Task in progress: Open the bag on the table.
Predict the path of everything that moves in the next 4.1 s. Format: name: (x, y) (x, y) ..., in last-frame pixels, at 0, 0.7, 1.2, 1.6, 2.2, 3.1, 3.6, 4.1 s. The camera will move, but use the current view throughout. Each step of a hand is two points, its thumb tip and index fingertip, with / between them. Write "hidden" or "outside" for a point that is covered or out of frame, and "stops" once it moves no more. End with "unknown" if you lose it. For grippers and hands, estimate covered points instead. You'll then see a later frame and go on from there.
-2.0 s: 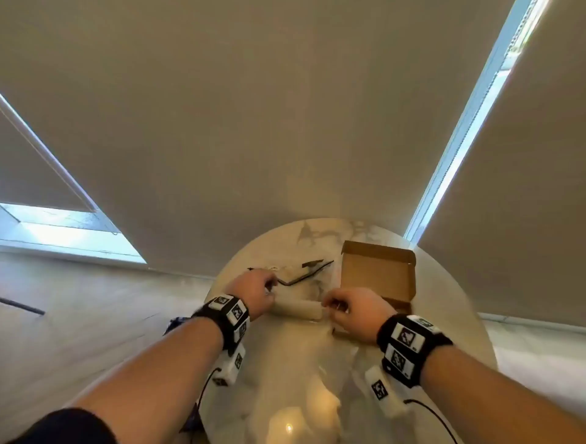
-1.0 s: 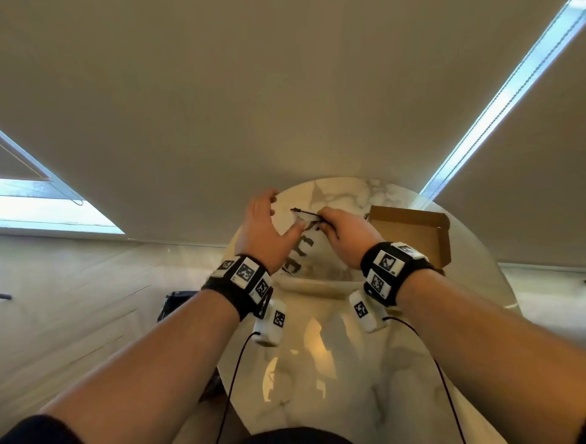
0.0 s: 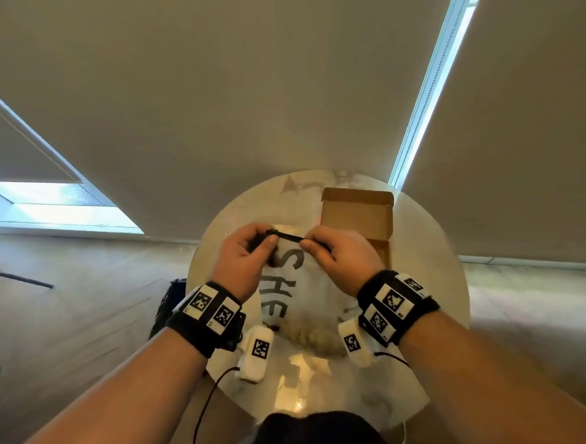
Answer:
translucent zip bag with black lettering: (304, 295) (298, 288) (278, 297) (281, 291) (283, 305) (289, 306) (303, 334) (311, 340)
left hand: (272, 239)/(277, 236) (238, 246)/(239, 239) (258, 246)/(255, 248) (230, 248)/(227, 248) (288, 291)/(294, 292) (273, 278)/(279, 280) (270, 311)/(279, 307) (271, 335)/(273, 316)
right hand: (303, 241)/(303, 247) (370, 238)/(364, 238) (267, 239)/(264, 239) (346, 241)/(344, 243) (303, 245)/(299, 238) (329, 281)/(322, 284) (337, 338)/(338, 319) (349, 336)/(350, 314)

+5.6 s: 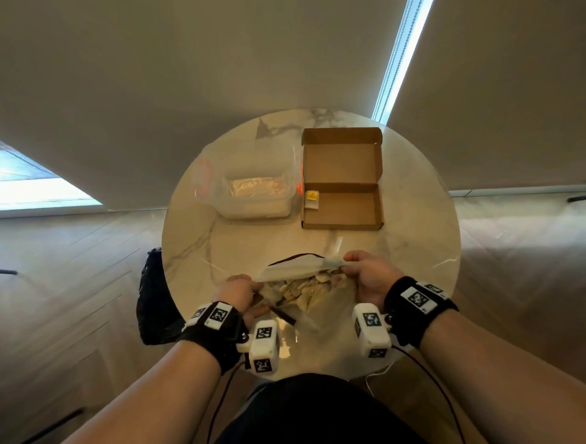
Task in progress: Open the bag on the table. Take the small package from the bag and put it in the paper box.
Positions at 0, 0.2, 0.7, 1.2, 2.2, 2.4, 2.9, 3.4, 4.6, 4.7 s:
translucent zip bag with black lettering: (307, 293) (311, 286) (314, 269) (311, 264) (300, 256) (302, 258) (307, 264) (319, 266) (313, 277) (315, 278)
bunch of tea bags: hidden hidden hidden hidden hidden hidden (310, 249) (328, 209) (273, 240) (276, 241)
left hand: (261, 291)/(259, 283) (252, 278)/(259, 274) (279, 265)/(282, 255) (281, 276)/(290, 232) (285, 274)/(296, 224) (291, 280)/(297, 227) (296, 276)/(297, 227) (293, 226)/(303, 211) (280, 237)/(280, 230) (285, 239)/(284, 231)
right hand: (342, 270)/(342, 259) (345, 261)/(346, 257) (358, 255)/(359, 256) (338, 252)/(333, 250) (306, 260)/(311, 235) (309, 264)/(312, 237) (312, 254)/(309, 238) (340, 202)/(330, 197) (332, 236)/(324, 241) (332, 239)/(325, 243)

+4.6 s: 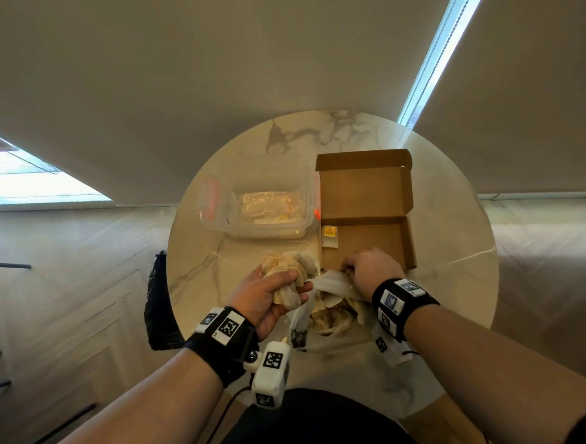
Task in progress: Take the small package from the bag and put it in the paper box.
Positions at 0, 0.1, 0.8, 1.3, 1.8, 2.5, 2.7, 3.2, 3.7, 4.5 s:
bunch of tea bags: (287, 276) (291, 278) (300, 255) (268, 267) (268, 270) (308, 250) (304, 250) (270, 260) (276, 259) (295, 258)
pale tea bag: hidden hidden (330, 246) (340, 250) (331, 266) stops
pale tea bag: hidden hidden hidden hidden hidden (331, 247) (345, 248) (355, 258) (347, 262) (347, 262)
left hand: (296, 275)/(295, 264) (301, 278)/(300, 265) (306, 261)/(305, 242) (277, 269)/(272, 259) (278, 272)/(276, 262) (314, 251)/(315, 241) (314, 249)/(308, 241) (276, 259)/(275, 250) (282, 260)/(283, 250) (305, 261)/(304, 249)
right hand: (353, 264)/(342, 268) (352, 269)/(344, 271) (341, 242)/(340, 246) (351, 250)/(350, 237) (341, 263)/(340, 266) (336, 252)/(343, 252) (354, 249)/(360, 247) (355, 251)/(357, 240) (352, 261)/(353, 253) (373, 237)/(377, 233)

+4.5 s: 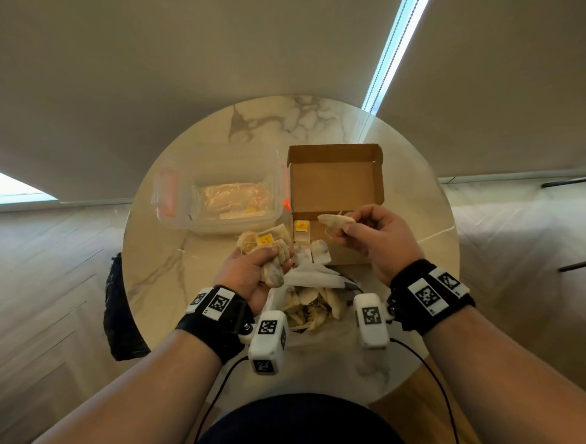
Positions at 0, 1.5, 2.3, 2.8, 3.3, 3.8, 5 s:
bunch of tea bags: (266, 252) (293, 251) (277, 252) (266, 251) (295, 240) (278, 238) (269, 251)
pale tea bag: (335, 221) hidden (320, 232) stops
tea bag with yellow tag: hidden (305, 234) (343, 239) (333, 255) (336, 256) stops
pale tea bag: hidden hidden hidden hidden (309, 238) (334, 242) (335, 233)
left hand: (277, 254)/(275, 242) (304, 253)/(305, 235) (287, 255)/(287, 243) (273, 260)/(272, 240) (302, 237)/(303, 231) (288, 240)/(293, 233) (277, 255)/(280, 243)
right hand: (345, 226)/(348, 222) (317, 227)/(320, 226) (347, 235)/(343, 231) (340, 256)/(343, 251) (313, 240)/(318, 248) (346, 243)/(345, 237) (339, 229)/(345, 234)

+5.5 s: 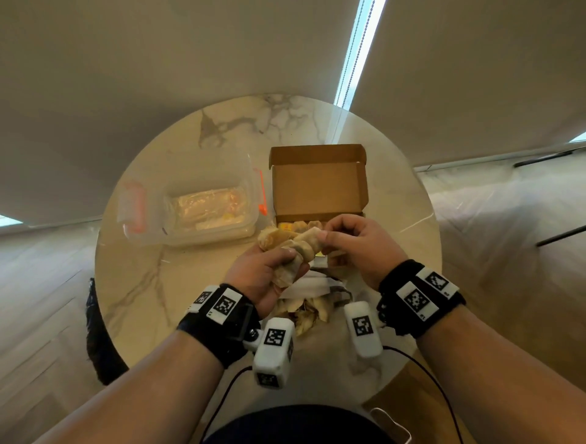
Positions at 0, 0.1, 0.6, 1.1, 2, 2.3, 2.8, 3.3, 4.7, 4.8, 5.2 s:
bunch of tea bags: (284, 251) (284, 252) (257, 257) (253, 262) (274, 255) (270, 257) (296, 251) (302, 253) (267, 260) (270, 261) (295, 246)
pale tea bag: (309, 241) (317, 238) (347, 234) (334, 255) (340, 254) stops
pale tea bag: hidden hidden hidden hidden hidden (289, 254) (317, 241) (320, 247) (358, 245) (357, 248) (356, 251)
left hand: (294, 254)/(298, 240) (294, 256)/(296, 242) (266, 258)/(266, 248) (261, 261)/(262, 252) (274, 242)/(282, 245) (279, 250)/(281, 255) (304, 238)/(301, 245) (315, 251)/(313, 248) (270, 258)/(270, 249) (270, 260)/(274, 251) (305, 251)/(302, 236)
right hand: (318, 233)/(320, 237) (327, 230)/(329, 234) (353, 221)/(357, 222) (340, 248)/(338, 248) (328, 235)/(320, 235) (347, 218)/(338, 216) (334, 216)/(325, 214) (328, 237)/(330, 213) (361, 240)/(349, 233) (360, 244)/(349, 234) (321, 232)/(326, 241)

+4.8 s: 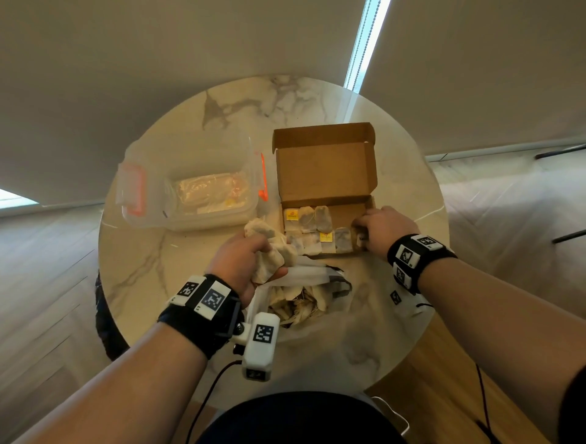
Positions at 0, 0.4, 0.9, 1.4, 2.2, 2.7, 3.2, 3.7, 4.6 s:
bunch of tea bags: (268, 247) (295, 233) (280, 231) (285, 243) (284, 242) (295, 219) (286, 226) (284, 236) (287, 239)
pale tea bag: hidden (317, 232) (343, 223) (336, 216) stops
pale tea bag: hidden hidden hidden hidden hidden (312, 225) (350, 228) (349, 218) (339, 219)
left hand: (269, 247)/(273, 238) (305, 239)/(302, 223) (292, 240)/(286, 226) (290, 248)/(292, 237) (290, 246)/(292, 236) (313, 229)/(309, 217) (296, 239)/(293, 219) (293, 253)/(293, 237) (295, 254)/(294, 240)
right hand: (364, 234)/(353, 223) (321, 219)/(326, 229) (355, 219)/(357, 215) (349, 209)/(342, 200) (338, 219)/(328, 212) (314, 228)/(322, 232) (352, 226)/(351, 220) (354, 227)/(354, 224) (343, 231)/(336, 226)

